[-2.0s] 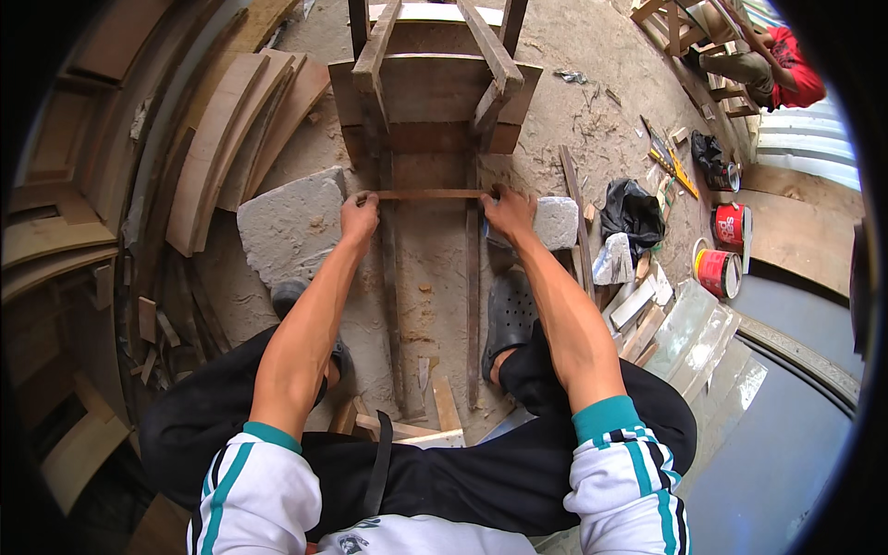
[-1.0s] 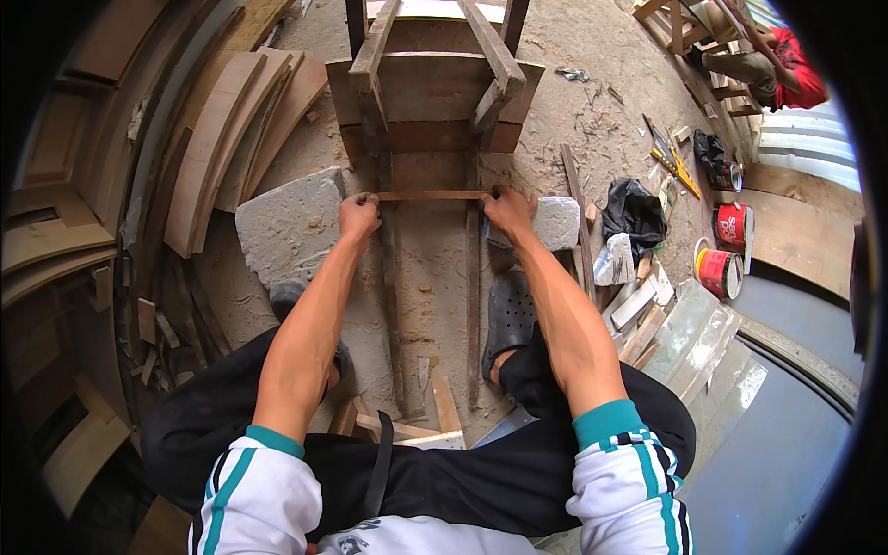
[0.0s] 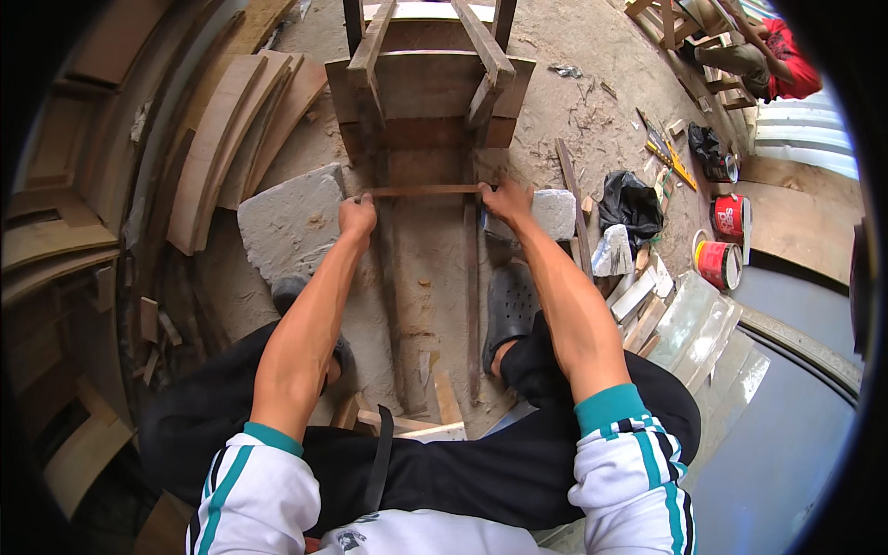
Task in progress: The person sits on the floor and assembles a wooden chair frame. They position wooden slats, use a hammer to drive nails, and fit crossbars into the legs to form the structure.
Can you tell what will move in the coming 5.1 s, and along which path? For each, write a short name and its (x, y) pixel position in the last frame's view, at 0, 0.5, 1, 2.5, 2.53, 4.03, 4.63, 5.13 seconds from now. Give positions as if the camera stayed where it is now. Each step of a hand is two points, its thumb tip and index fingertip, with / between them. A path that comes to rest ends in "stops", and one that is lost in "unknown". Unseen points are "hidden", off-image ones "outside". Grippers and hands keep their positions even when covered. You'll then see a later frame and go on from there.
left hand: (370, 194)/(372, 200) (380, 235)/(383, 240) (390, 324)/(378, 331) (407, 358)/(391, 355) stops
right hand: (483, 187)/(499, 177) (512, 218)/(527, 211) (472, 334)/(478, 331) (468, 350)/(478, 347) stops

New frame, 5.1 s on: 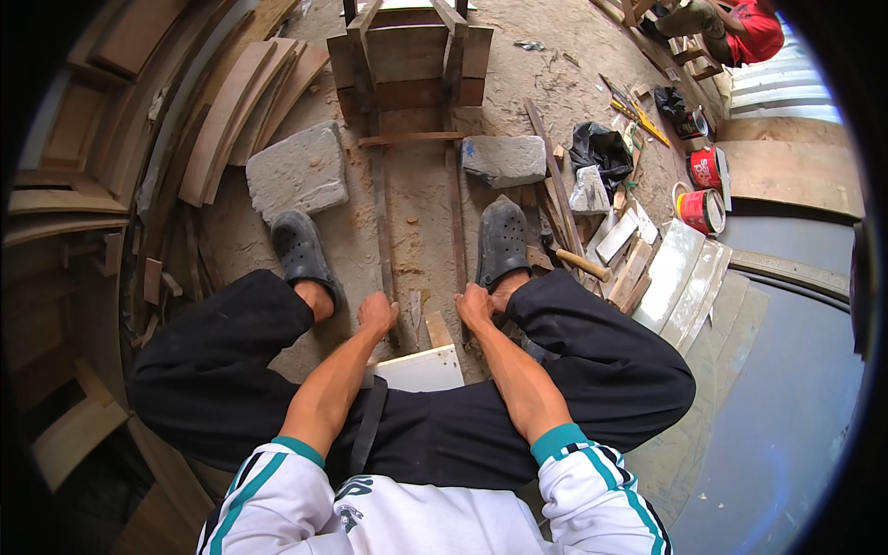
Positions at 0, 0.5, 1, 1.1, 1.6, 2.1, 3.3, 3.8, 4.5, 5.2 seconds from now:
short thin wooden slat: (411, 137) (411, 137) (411, 137) (411, 137) (411, 137) (421, 149) (409, 156) stops
long dark wooden strip: (555, 175) (555, 175) (555, 175) (555, 175) (550, 155) (547, 153) (567, 162) stops
left hand: (396, 305)/(384, 307) (395, 307)/(383, 307) (394, 272)/(369, 277) (393, 252)/(374, 255) (430, 153)/(429, 142) (427, 119)/(417, 125) (428, 127)/(411, 132) stops
right hand: (455, 296)/(467, 294) (454, 296)/(466, 294) (461, 259)/(474, 262) (476, 234)/(487, 238) (537, 150)/(542, 152) (543, 141)/(545, 150) (498, 120)/(501, 117) (523, 99)/(519, 102) (528, 102)/(523, 96) (523, 98)/(515, 94)

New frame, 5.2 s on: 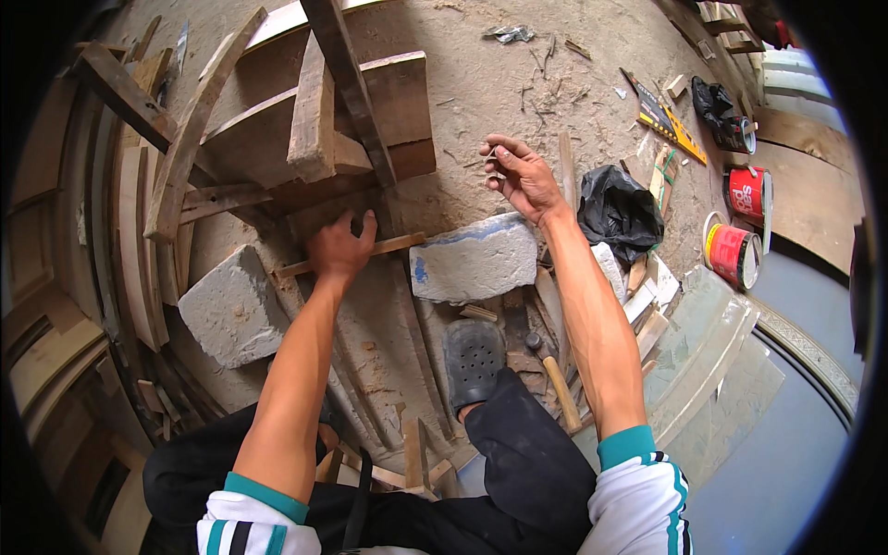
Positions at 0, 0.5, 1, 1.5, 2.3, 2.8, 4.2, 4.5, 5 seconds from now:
short thin wooden slat: (351, 254) (347, 253) (347, 251) (340, 257) (334, 260) (337, 261) (341, 256) stops
claw hammer with wooden handle: (554, 375) (554, 375) hidden hidden hidden hidden (515, 311) (449, 311) (442, 304)
small metal nail: (491, 153) (402, 234) (401, 239) stops
left hand: (371, 214)/(353, 213) (370, 208)/(356, 212) (377, 204)/(365, 210) (379, 228)/(374, 223) (389, 246)/(390, 237) (388, 243)/(395, 236) (394, 243)/(393, 242) stops
right hand: (501, 148)/(488, 140) (405, 234)/(407, 224) (408, 239)/(403, 232) (408, 244)/(401, 234) (402, 249)/(397, 237) (402, 246)/(402, 226) (509, 297)/(522, 286) (440, 306)/(462, 297) (432, 296)/(442, 295)

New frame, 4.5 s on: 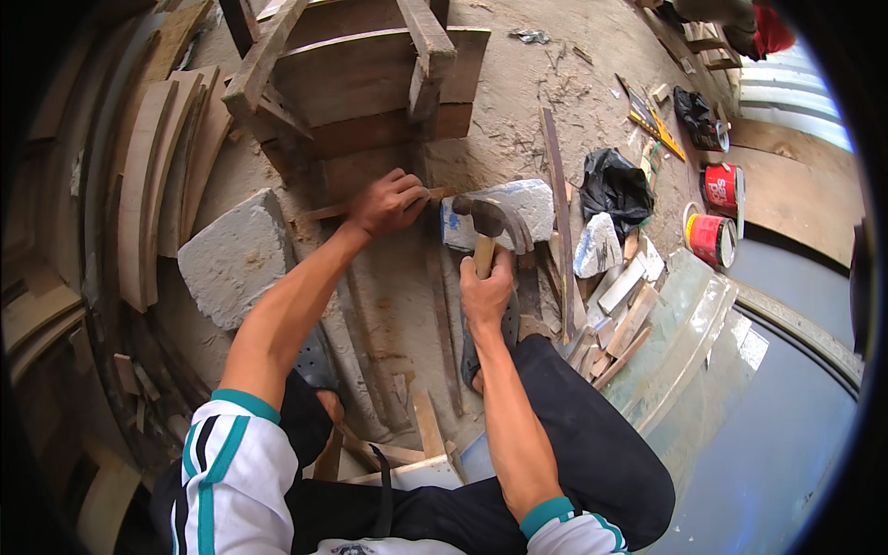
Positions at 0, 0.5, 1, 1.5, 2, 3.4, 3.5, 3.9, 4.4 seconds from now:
claw hammer with wooden handle: (484, 253) (478, 247) (463, 237) stops
right hand: (469, 255)/(488, 249) (462, 244)/(469, 247) (449, 233)/(461, 218) stops

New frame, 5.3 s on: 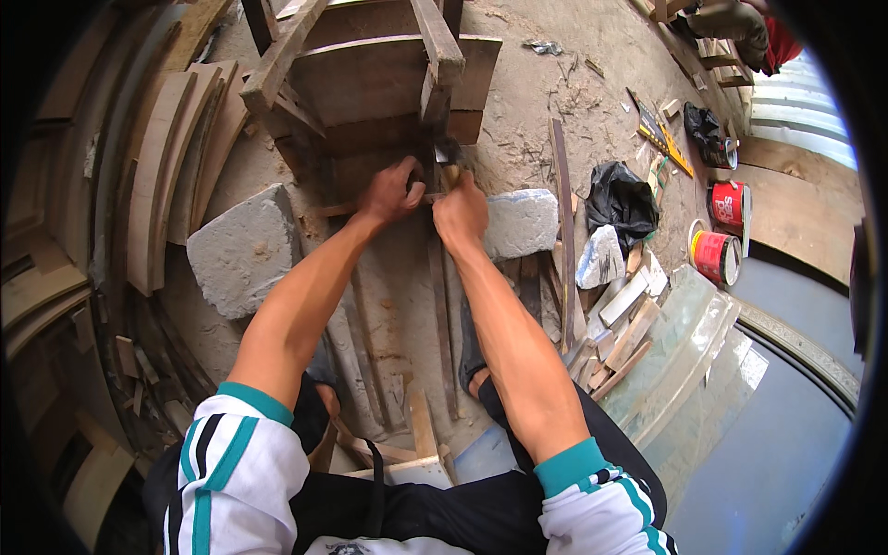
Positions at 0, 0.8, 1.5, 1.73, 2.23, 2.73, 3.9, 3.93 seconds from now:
claw hammer with wooden handle: (451, 178) (479, 232) (473, 240) (460, 223) (454, 238) (470, 236) (497, 219) (496, 218)
left hand: (421, 180)/(418, 172) (410, 187)/(400, 198) (409, 188)/(401, 198) (412, 188)/(404, 198) (414, 188)/(404, 200) (411, 189)/(402, 198) (420, 205)/(429, 193) (421, 205)/(428, 194)
right hand: (451, 193)/(461, 187) (456, 219)/(477, 205) (452, 225)/(453, 226) (447, 222)/(448, 225) (435, 228)/(445, 222) (442, 226)/(448, 234) (483, 218)/(498, 225) (483, 218)/(498, 225)

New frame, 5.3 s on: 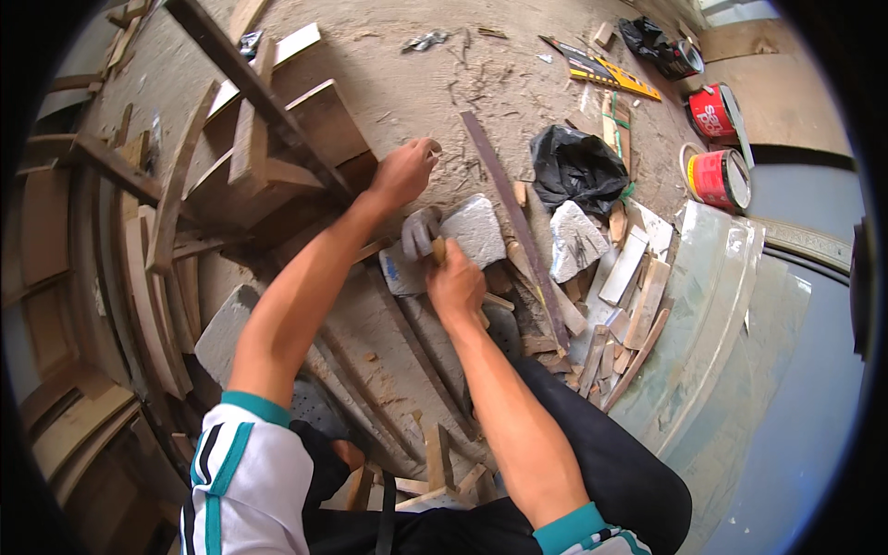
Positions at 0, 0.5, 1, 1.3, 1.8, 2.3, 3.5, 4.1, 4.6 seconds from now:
claw hammer with wooden handle: (438, 250) (456, 238) (467, 230) (466, 230) (465, 231) (465, 231) (315, 294) stops
small metal nail: (436, 154) (299, 283) (285, 288) (290, 284) (292, 283) (291, 286) (297, 286) stops
left hand: (434, 160)/(434, 154) (286, 282)/(296, 277) (282, 290)/(284, 285) (287, 284)/(286, 276) (290, 284)/(289, 276) (290, 287)/(290, 282) (298, 288)/(291, 284) stops
right hand: (435, 257)/(447, 251) (434, 242)/(453, 236) (443, 240)/(465, 239) (443, 240)/(467, 241) (442, 241)/(465, 241) (442, 241)/(466, 242) (305, 308)/(315, 295) (301, 308)/(307, 297) (306, 309)/(306, 301)

